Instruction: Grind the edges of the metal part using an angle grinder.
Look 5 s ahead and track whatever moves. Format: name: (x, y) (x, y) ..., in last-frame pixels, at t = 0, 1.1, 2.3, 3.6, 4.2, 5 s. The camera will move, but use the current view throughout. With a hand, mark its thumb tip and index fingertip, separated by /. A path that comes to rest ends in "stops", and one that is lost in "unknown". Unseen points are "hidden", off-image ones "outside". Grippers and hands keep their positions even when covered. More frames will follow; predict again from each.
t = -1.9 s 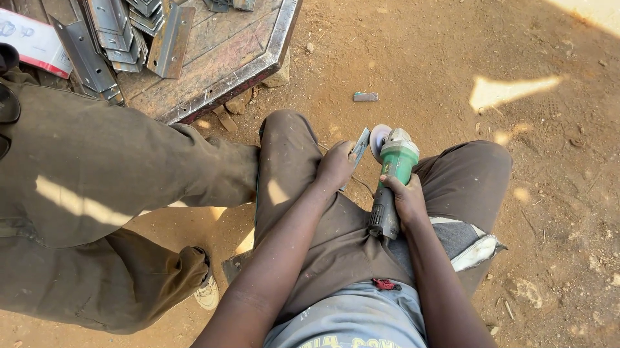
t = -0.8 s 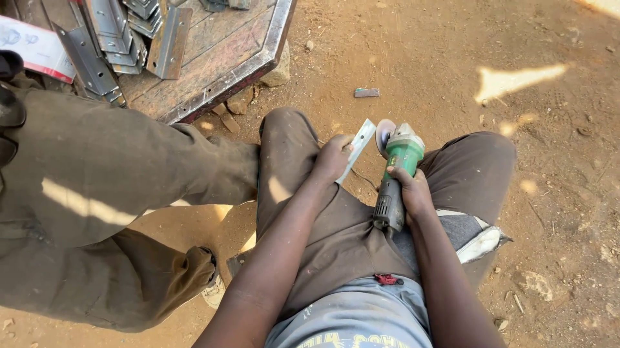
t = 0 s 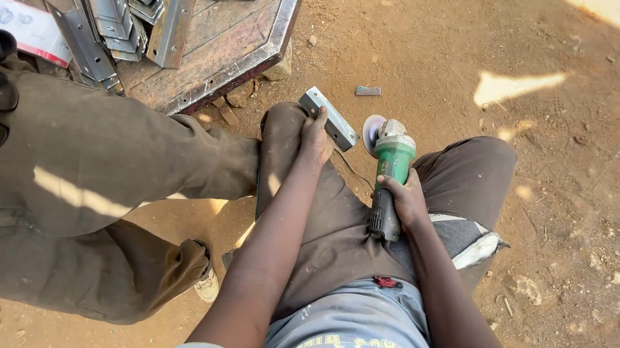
green angle grinder: (390, 172) (395, 174) (393, 176) (388, 180) (393, 177) (383, 189)
left hand: (326, 104)/(324, 105) (329, 111)/(326, 113) (330, 113)/(329, 116) (334, 117)/(329, 117) (325, 108)/(321, 108) (303, 96)/(304, 94)
right hand: (371, 177)/(388, 174) (373, 176)/(394, 176) (371, 178)/(390, 179) (368, 182)/(388, 182) (376, 177)/(392, 178) (389, 190)/(370, 191)

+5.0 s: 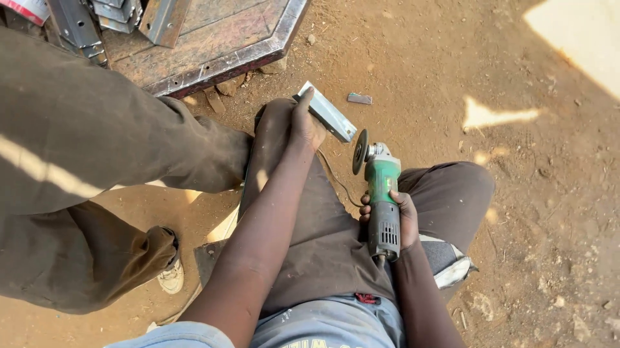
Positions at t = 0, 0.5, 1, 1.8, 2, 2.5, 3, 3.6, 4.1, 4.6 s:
green angle grinder: (383, 191) (377, 189) (376, 188) (373, 189) (372, 189) (367, 189) (370, 191) (371, 192) (375, 188) (382, 191)
left hand: (313, 89)/(313, 87) (318, 86)/(315, 89) (316, 85)/(313, 90) (313, 85)/(311, 93) (312, 84)/(311, 92) (317, 86)/(313, 94) (316, 84)/(311, 92) (304, 84)/(308, 92) (305, 87)/(311, 92) (327, 105)/(314, 99)
right hand: (390, 194)/(369, 193) (386, 191)/(365, 191) (387, 191)/(366, 190) (386, 194)/(355, 188) (383, 196)/(358, 190) (373, 194)/(356, 194) (371, 198)/(361, 197) (376, 198)/(361, 198) (383, 194)/(364, 193) (386, 196)/(369, 194)

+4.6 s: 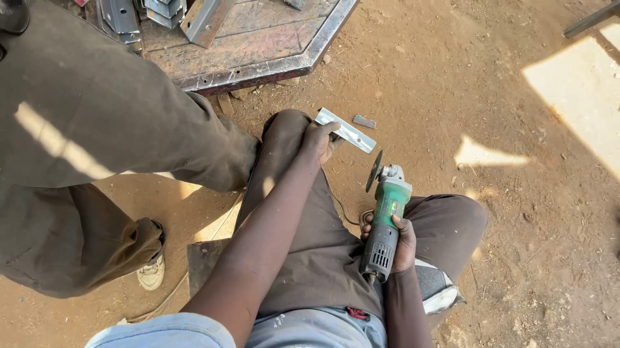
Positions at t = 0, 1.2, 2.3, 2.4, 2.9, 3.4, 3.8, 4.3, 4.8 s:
metal angle bracket with holes: (346, 130) (335, 146) (340, 134) (342, 126) (348, 126) (351, 126) (350, 128) stops
left hand: (343, 124)/(330, 117) (337, 106)/(331, 122) (330, 109)/(331, 113) (329, 101)/(330, 105) (332, 102)/(330, 110) (334, 109)/(336, 114) (337, 113)/(336, 115) stops
right hand: (391, 218)/(374, 213) (402, 216)/(383, 211) (390, 215)/(373, 215) (389, 214)/(373, 215) (383, 213)/(372, 211) (387, 209)/(384, 204) (388, 209)/(388, 203) stops

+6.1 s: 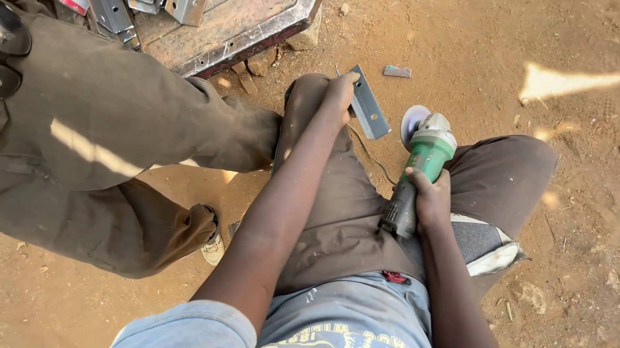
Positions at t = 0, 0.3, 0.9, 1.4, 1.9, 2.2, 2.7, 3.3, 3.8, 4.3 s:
metal angle bracket with holes: (366, 102) (353, 136) (369, 110) (374, 117) (374, 121) (374, 126) (375, 127) (378, 112) (378, 119) (364, 107)
left hand: (360, 76)/(358, 81) (366, 117)/(365, 118) (362, 101)/(363, 119) (362, 109)/(364, 124) (366, 114)/(365, 128) (370, 121)/(368, 130) (369, 121)/(367, 130) (369, 109)/(368, 121) (373, 114)/(369, 125) (363, 98)/(360, 111)
right hand: (404, 166)/(423, 168) (425, 165)/(433, 166) (416, 172)/(422, 172) (415, 173)/(402, 174) (417, 173)/(402, 175) (415, 173)/(401, 175) (411, 175)/(399, 177) (412, 171)/(406, 172) (405, 169)/(415, 167) (409, 169)/(416, 168)

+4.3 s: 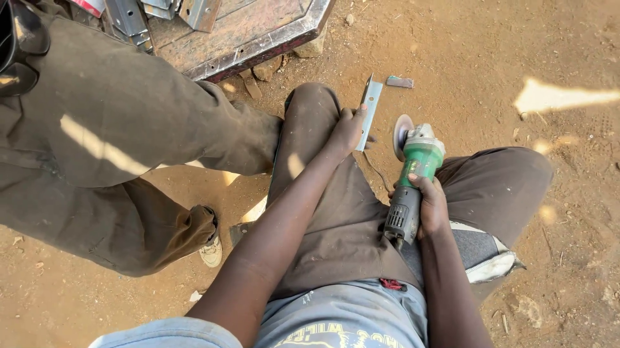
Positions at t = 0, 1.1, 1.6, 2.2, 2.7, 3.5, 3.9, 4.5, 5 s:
green angle grinder: (415, 174) (420, 177) (423, 178) (421, 176) (416, 177) (421, 174) (428, 172) (420, 173) (435, 174)
metal angle bracket with holes: (367, 113) (380, 127) (378, 131) (377, 127) (375, 123) (383, 129) (380, 119) (384, 132) (371, 117)
left hand: (367, 104)/(363, 117) (369, 116)/(369, 132) (371, 120)/(368, 132) (371, 117)/(366, 129) (368, 116)/(364, 126) (373, 117)/(373, 128) (380, 127)/(372, 122) (376, 137)/(378, 132) (377, 110)/(376, 115)
right hand: (410, 175)/(416, 174) (423, 179)/(404, 177) (430, 181)/(406, 176) (430, 183)/(405, 178) (426, 181)/(402, 177) (410, 179)/(422, 176) (419, 176)/(430, 176) (402, 175)/(422, 175) (418, 171)/(434, 175)

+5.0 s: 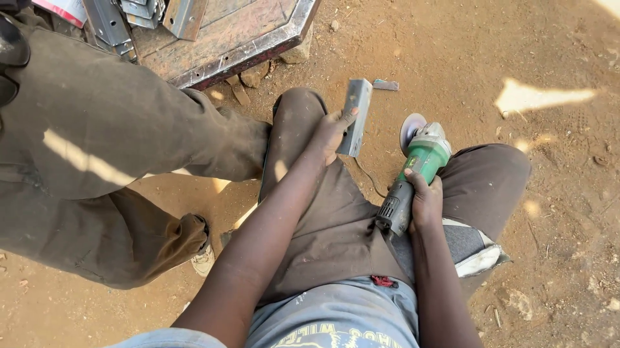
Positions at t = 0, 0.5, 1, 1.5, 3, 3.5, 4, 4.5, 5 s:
green angle grinder: (418, 169) (420, 172) (419, 173) (412, 173) (438, 166) (413, 164) (413, 165) (416, 163) (426, 162)
metal angle bracket with holes: (355, 117) (351, 118) (365, 127) (376, 137) (351, 127) (345, 126) (347, 127) (351, 125) (329, 71)
left hand: (360, 110)/(360, 115) (341, 96)/(348, 104) (366, 114)/(356, 122) (378, 138)/(373, 134) (349, 115)/(349, 124) (349, 119)/(339, 129) (351, 117)/(341, 124) (353, 106)/(341, 117) (335, 77)/(333, 65)
right hand: (401, 167)/(417, 171) (406, 170)/(419, 173) (406, 171)/(419, 173) (396, 171)/(414, 173) (419, 170)/(440, 168) (398, 176)/(421, 170) (394, 174)/(416, 170) (408, 173)/(413, 164) (418, 164)/(424, 163)

